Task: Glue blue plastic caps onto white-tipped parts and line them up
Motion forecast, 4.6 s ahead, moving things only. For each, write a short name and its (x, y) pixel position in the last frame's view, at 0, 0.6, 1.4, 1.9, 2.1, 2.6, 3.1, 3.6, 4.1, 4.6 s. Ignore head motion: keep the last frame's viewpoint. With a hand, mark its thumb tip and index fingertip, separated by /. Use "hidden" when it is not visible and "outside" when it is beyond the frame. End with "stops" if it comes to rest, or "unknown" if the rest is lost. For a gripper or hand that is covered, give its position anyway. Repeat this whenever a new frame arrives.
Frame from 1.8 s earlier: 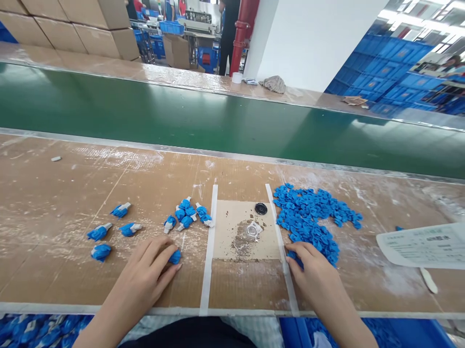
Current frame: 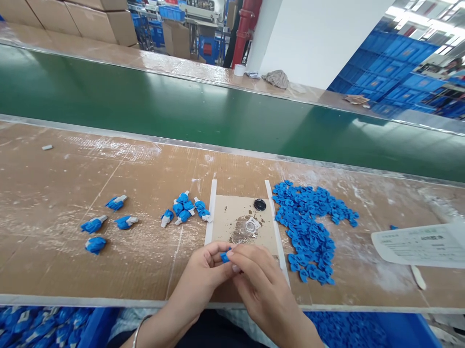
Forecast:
blue white-tipped part: (226, 258) (133, 237) (107, 229) stops
blue white-tipped part: (167, 217) (167, 217) (161, 219) (198, 249) (215, 253) (226, 258) (213, 253) (169, 235) (127, 218) (127, 218)
blue white-tipped part: (202, 210) (202, 210) (202, 210) (202, 210) (202, 210) (202, 210) (202, 210) (202, 210) (201, 208) (207, 229)
blue plastic cap: hidden (289, 257) (289, 255) (248, 229) (252, 234) (237, 257) (213, 251) hidden hidden hidden
blue plastic cap: hidden hidden hidden hidden hidden hidden hidden (298, 251) (292, 252) (284, 252)
left hand: (246, 261)/(242, 252) (141, 239)/(145, 223) (163, 224)/(163, 214) (205, 250)/(198, 238) (221, 254)/(219, 245) (234, 260)/(227, 232) (221, 256)/(217, 237) (143, 221)/(146, 213) (201, 224)/(203, 218) (202, 234)/(207, 231)
right hand: (238, 272)/(223, 260) (292, 257)/(283, 255) (288, 256)/(286, 255) (252, 234)/(254, 239) (254, 240)/(264, 244) (242, 265)/(254, 263) (253, 266)/(252, 255) (301, 251)/(296, 247) (292, 266)/(284, 257) (284, 256)/(283, 244)

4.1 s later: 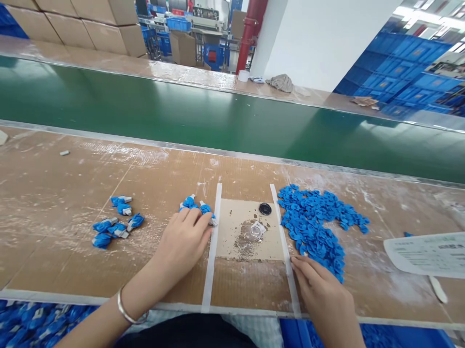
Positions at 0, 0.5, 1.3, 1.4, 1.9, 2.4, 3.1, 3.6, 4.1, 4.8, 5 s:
blue white-tipped part: (207, 211) (213, 232) (226, 256) (235, 259) (239, 260) (186, 242) (131, 229) stops
blue white-tipped part: (190, 219) (190, 219) (190, 219) (190, 219) (190, 219) (190, 219) (191, 219) (192, 221) (195, 227) (206, 236) (214, 244)
blue plastic cap: (299, 257) (291, 258) (260, 250) (258, 254) (247, 257) (185, 241) hidden hidden hidden hidden hidden
blue plastic cap: hidden hidden hidden hidden hidden hidden (289, 269) hidden hidden (283, 257) (283, 257)
left hand: (207, 226)/(209, 221) (209, 237)/(213, 234) (222, 253)/(224, 233) (232, 255)/(231, 232) (241, 256)/(238, 233) (192, 246)/(191, 232) (188, 224)/(190, 218) (193, 226)/(192, 218) (196, 231)/(197, 224) (206, 240)/(206, 233) (212, 246)/(214, 238)
right hand: (300, 272)/(291, 263) (291, 262)/(290, 249) (265, 253)/(266, 234) (264, 258)/(263, 238) (247, 266)/(253, 245) (291, 272)/(285, 261) (299, 281)/(286, 268) (318, 288)/(286, 266) (302, 286)/(284, 266) (284, 256)/(280, 259) (282, 249)/(278, 248)

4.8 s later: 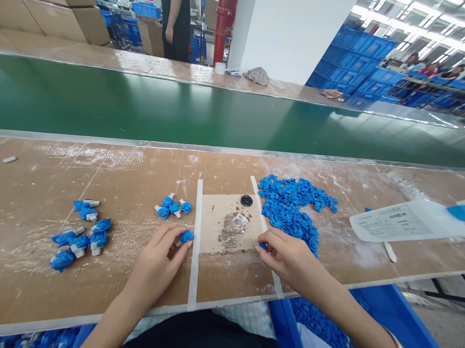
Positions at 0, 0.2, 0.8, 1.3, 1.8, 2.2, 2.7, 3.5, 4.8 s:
blue white-tipped part: (186, 237) (195, 244) (191, 241) (198, 250) (219, 253) (219, 251) (169, 245) (105, 208) (105, 208)
blue white-tipped part: (163, 212) (163, 212) (163, 212) (163, 212) (163, 212) (163, 212) (163, 212) (160, 210) (212, 257)
blue plastic cap: (263, 246) (263, 247) (263, 252) (235, 226) (237, 244) (228, 248) (167, 244) hidden hidden
blue plastic cap: hidden hidden hidden hidden hidden hidden hidden (273, 245) (236, 230)
left hand: (186, 241)/(187, 234) (193, 246)/(195, 238) (191, 244)/(192, 235) (196, 251)/(194, 237) (219, 252)/(216, 234) (221, 250)/(218, 233) (176, 244)/(169, 234) (165, 211)/(164, 204) (211, 244)/(210, 235)
right hand: (264, 246)/(260, 249) (261, 240)/(258, 239) (266, 251)/(257, 242) (238, 228)/(230, 215) (238, 252)/(239, 227) (226, 259)/(227, 236) (276, 249)/(272, 241) (276, 246)/(272, 247) (239, 235)/(238, 221)

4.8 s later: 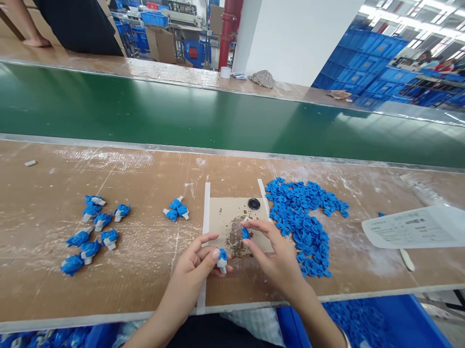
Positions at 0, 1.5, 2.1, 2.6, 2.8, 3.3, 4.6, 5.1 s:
blue white-tipped part: (222, 260) hidden (129, 217) stops
blue white-tipped part: (182, 211) (182, 211) (189, 209) (203, 217) (219, 234) (242, 258) hidden hidden
blue plastic cap: hidden hidden (280, 241) (247, 231) (256, 237) (250, 256) hidden hidden
left hand: (221, 247)/(219, 237) (152, 221)/(156, 210) (189, 213)/(178, 210) (201, 222)/(197, 223) (219, 238)/(222, 236) (245, 260)/(250, 248) (175, 204)/(180, 198) (175, 205)/(186, 203)
right hand: (248, 238)/(247, 224) (286, 240)/(280, 239) (281, 244)/(280, 239) (250, 236)/(252, 233) (260, 242)/(264, 236) (254, 265)/(264, 256) (282, 237)/(272, 235) (281, 234)/(270, 228)

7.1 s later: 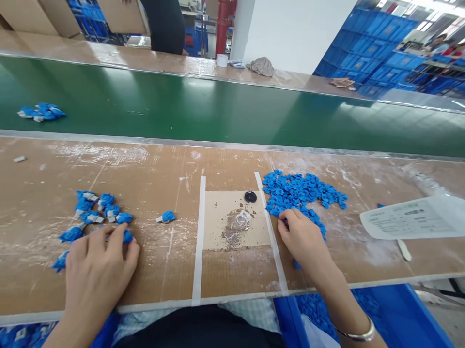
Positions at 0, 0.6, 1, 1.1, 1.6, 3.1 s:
blue white-tipped part: (127, 236) (109, 228) stops
blue white-tipped part: (167, 217) (169, 219) (200, 233) (210, 237) (229, 243) (148, 220)
blue plastic cap: hidden (283, 241) (251, 226) (242, 222) (237, 242) hidden
left hand: (135, 242)/(136, 230) (168, 225)/(171, 217) (199, 233)/(197, 221) (208, 237)/(205, 226) (225, 246)/(217, 228) unknown
right hand: (283, 220)/(278, 223) (287, 245)/(276, 240) (255, 233)/(251, 216) (244, 228)/(238, 213) (241, 245)/(243, 228) unknown

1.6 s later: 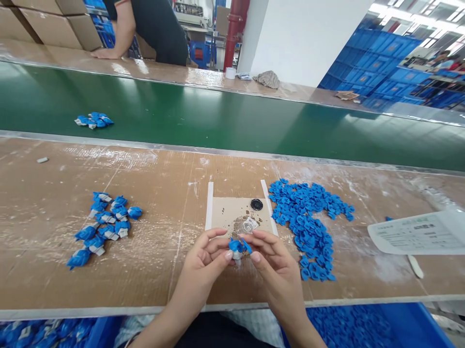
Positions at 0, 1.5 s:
blue white-tipped part: (236, 248) (156, 222)

